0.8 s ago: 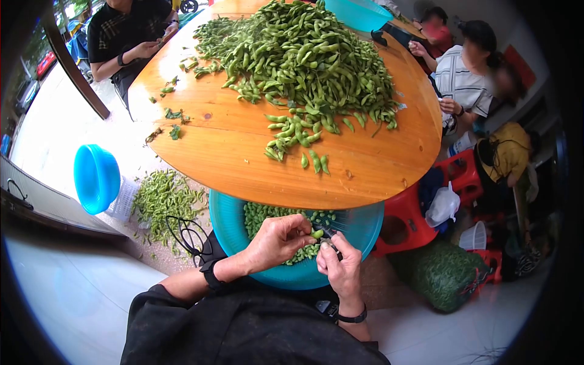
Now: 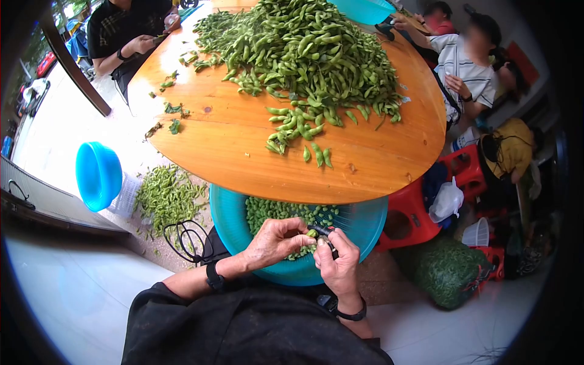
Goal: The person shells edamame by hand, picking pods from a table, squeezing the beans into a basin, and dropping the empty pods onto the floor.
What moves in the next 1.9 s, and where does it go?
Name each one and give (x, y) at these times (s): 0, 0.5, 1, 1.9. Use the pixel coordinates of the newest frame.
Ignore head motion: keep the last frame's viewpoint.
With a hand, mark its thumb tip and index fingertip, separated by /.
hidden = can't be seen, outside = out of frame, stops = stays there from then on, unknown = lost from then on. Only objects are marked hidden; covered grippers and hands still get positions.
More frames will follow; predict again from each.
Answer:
green edamame pod: (312, 235) (310, 231) (308, 229) (303, 226)
left hand: (312, 241)/(306, 240) (306, 230)/(311, 238) (308, 231)/(317, 233) (306, 226)/(316, 224)
right hand: (319, 242)/(318, 244) (319, 239)/(321, 239) (317, 239)/(318, 238) (326, 238)/(331, 235)

